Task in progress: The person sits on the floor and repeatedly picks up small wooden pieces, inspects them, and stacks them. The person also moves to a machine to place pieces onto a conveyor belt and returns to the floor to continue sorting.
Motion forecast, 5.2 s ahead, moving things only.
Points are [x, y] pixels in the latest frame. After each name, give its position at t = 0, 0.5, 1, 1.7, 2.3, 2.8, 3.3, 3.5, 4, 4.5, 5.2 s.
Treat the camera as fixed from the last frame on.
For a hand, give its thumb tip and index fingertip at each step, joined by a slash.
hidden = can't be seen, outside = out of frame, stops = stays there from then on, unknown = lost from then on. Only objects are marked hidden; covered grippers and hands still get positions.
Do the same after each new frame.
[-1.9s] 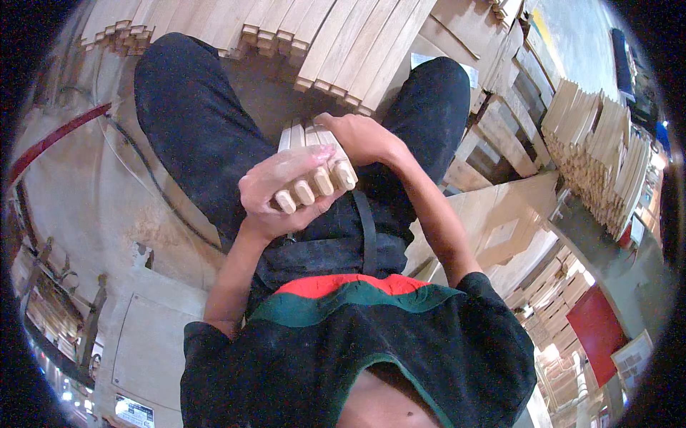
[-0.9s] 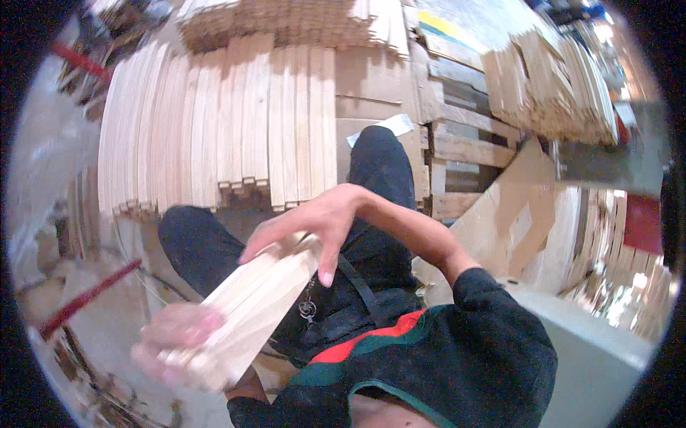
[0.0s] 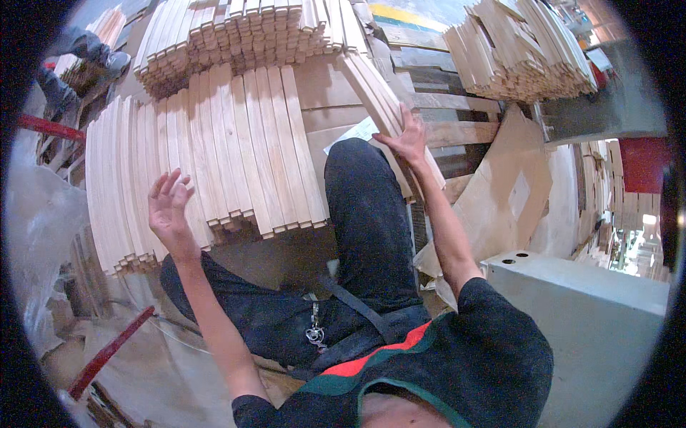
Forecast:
bundle of four wooden slats: [394, 120] [364, 136] [343, 115] stops
left hand: [174, 184]/[163, 171] [182, 185]/[175, 176] [201, 183]/[196, 181] [296, 213]/[248, 192] [287, 205]/[265, 200] [281, 197]/[280, 193] [289, 204]/[271, 193] [280, 201]/[263, 193] [277, 195]/[265, 194] [264, 190]/[251, 190] [278, 190]/[261, 196]
right hand: [377, 136]/[401, 103] [355, 143]/[370, 121] [374, 93]/[389, 87] [293, 186]/[314, 165] [293, 177]/[304, 170] [301, 173]/[307, 169] [292, 182]/[302, 162] [292, 187]/[301, 166] [288, 188]/[300, 167] [288, 183]/[299, 163] [291, 177]/[304, 156]

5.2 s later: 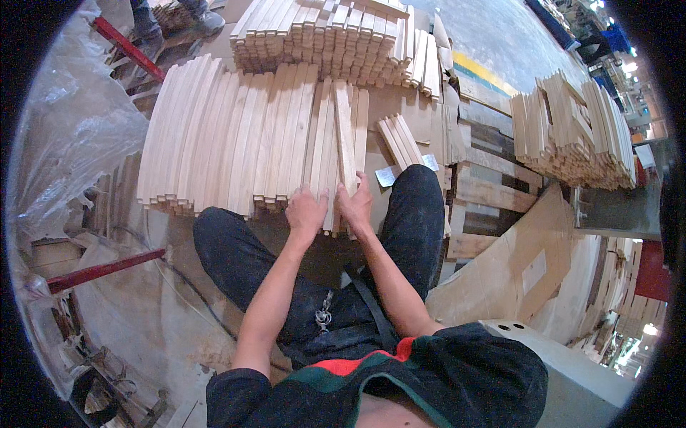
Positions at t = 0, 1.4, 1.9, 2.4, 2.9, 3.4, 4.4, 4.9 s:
bundle of five wooden slats: [341, 150] [276, 184] [328, 264] [337, 291] [334, 276] [327, 273] [321, 258] [334, 190]
left hand: [326, 193]/[309, 192] [262, 245]/[268, 200] [350, 339]/[267, 209] [350, 310]/[318, 256] [347, 293]/[315, 239] [351, 292]/[305, 240] [271, 277]/[252, 260] [278, 184]/[253, 190]
right hand: [341, 185]/[358, 172] [300, 210]/[254, 156] [322, 309]/[299, 200] [332, 291]/[317, 245] [338, 278]/[322, 234] [329, 294]/[325, 232] [433, 211]/[435, 196] [450, 158]/[440, 157]

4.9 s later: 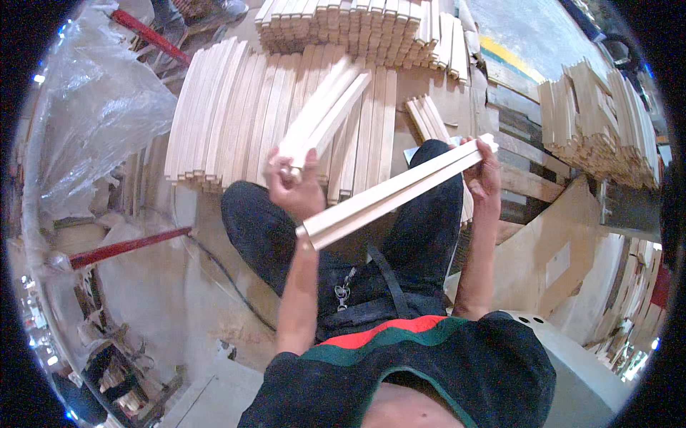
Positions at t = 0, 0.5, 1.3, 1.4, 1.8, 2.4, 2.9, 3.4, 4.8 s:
bundle of five wooden slats: [364, 166] [370, 156] [366, 145] [366, 145] [367, 142] [365, 145] [375, 162] [368, 245] [356, 266]
left hand: [309, 157]/[284, 162] [361, 216]/[342, 199] [389, 162]/[347, 134] [387, 161]/[346, 132] [388, 159]/[350, 133] [387, 151]/[346, 124] [383, 228]/[331, 181] [382, 267]/[351, 208] [380, 287]/[340, 237]
right hand: [480, 139]/[470, 138] [402, 92]/[399, 98] [380, 109]/[392, 107] [380, 113]/[391, 109] [381, 109]/[394, 100] [385, 109]/[386, 106] [395, 202]/[369, 109] [367, 275]/[367, 208] [357, 249]/[351, 237]

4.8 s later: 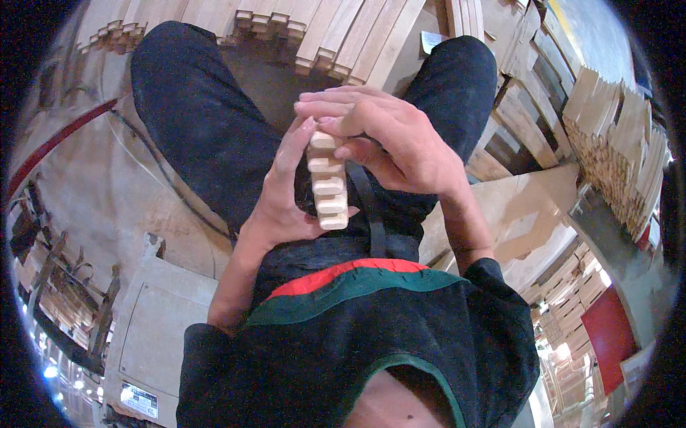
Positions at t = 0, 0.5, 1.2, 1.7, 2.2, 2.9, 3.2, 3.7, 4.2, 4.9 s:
bundle of five wooden slats: [328, 180] [325, 162] [344, 147] [333, 144] [327, 130] [349, 144] [348, 147] [333, 124] [345, 58] [328, 40]
left hand: [354, 211]/[310, 123] [366, 197]/[306, 107] [386, 187]/[314, 87] [363, 172]/[352, 115] [340, 171]/[321, 89] [373, 194]/[359, 77] [371, 205]/[363, 71] [357, 200]/[345, 56] [309, 258]/outside [164, 16]/outside
right hand: [337, 150]/[334, 128] [318, 102]/[335, 66] [353, 191]/[398, 129] [325, 184]/[355, 153] [360, 166]/[365, 132] [375, 147]/[360, 86] [387, 112]/[376, 69] [318, 178]/[380, 78] [283, 152]/outside [298, 196]/[458, 42]

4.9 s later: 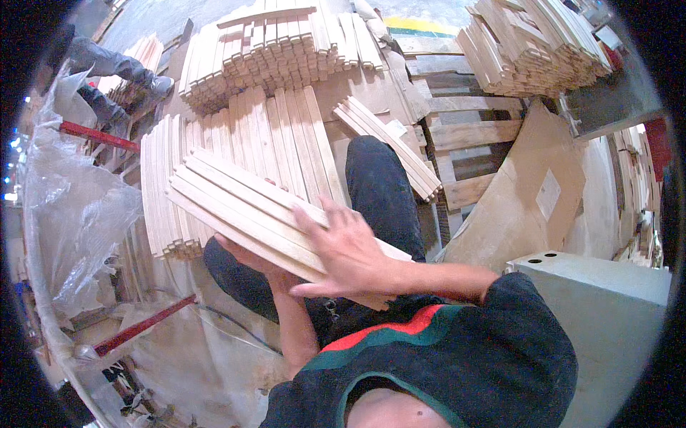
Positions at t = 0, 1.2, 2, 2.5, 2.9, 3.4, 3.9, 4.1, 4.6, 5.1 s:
bundle of four wooden slats: [391, 144] [391, 144] [391, 144] [391, 144] [363, 132] [367, 134] [365, 149] [366, 164] [371, 165] [371, 169]
bundle of five wooden slats: [273, 223] [403, 122] [401, 126] [397, 128] [390, 126] [390, 128] [388, 135] [388, 143] [398, 147] [394, 140]
left hand: [220, 238]/[241, 189] [206, 247]/[212, 229] [215, 243]/[220, 228] [222, 236]/[225, 222] [225, 230]/[227, 218] [246, 222]/[243, 215] [358, 216]/[361, 220] [388, 209]/[387, 215] [398, 209]/[395, 213] [393, 218]/[387, 222]
right hand: [297, 279]/[293, 198] [415, 154]/[422, 116] [409, 151]/[427, 125] [407, 156]/[425, 129] [407, 164]/[412, 136] [410, 160]/[410, 139] [416, 175]/[430, 157] [410, 187]/[431, 169] [402, 198]/[428, 171] [388, 172]/[414, 142]

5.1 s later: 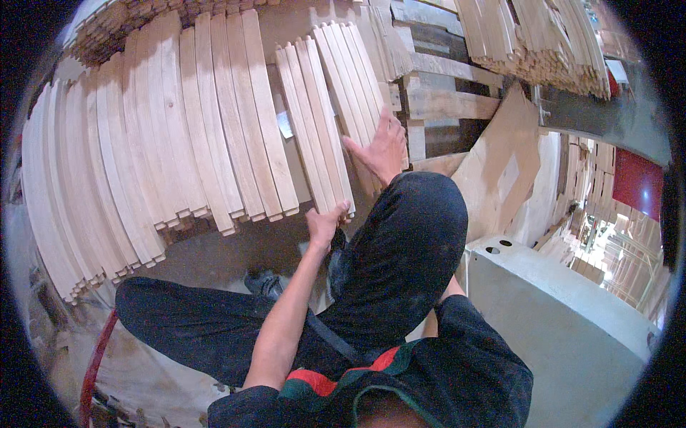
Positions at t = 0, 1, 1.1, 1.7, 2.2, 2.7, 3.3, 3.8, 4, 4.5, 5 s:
bundle of four wooden slats: [314, 128] [305, 115] [312, 118] hidden hidden hidden hidden hidden hidden hidden hidden
bundle of five wooden slats: [358, 98] [531, 119] [559, 151] hidden hidden hidden hidden hidden hidden hidden outside
left hand: [346, 202]/[335, 202] [333, 136]/[295, 109] [336, 138]/[299, 109] unknown
right hand: [344, 141]/[386, 105] [526, 204]/[544, 137] [557, 246]/[567, 164] unknown

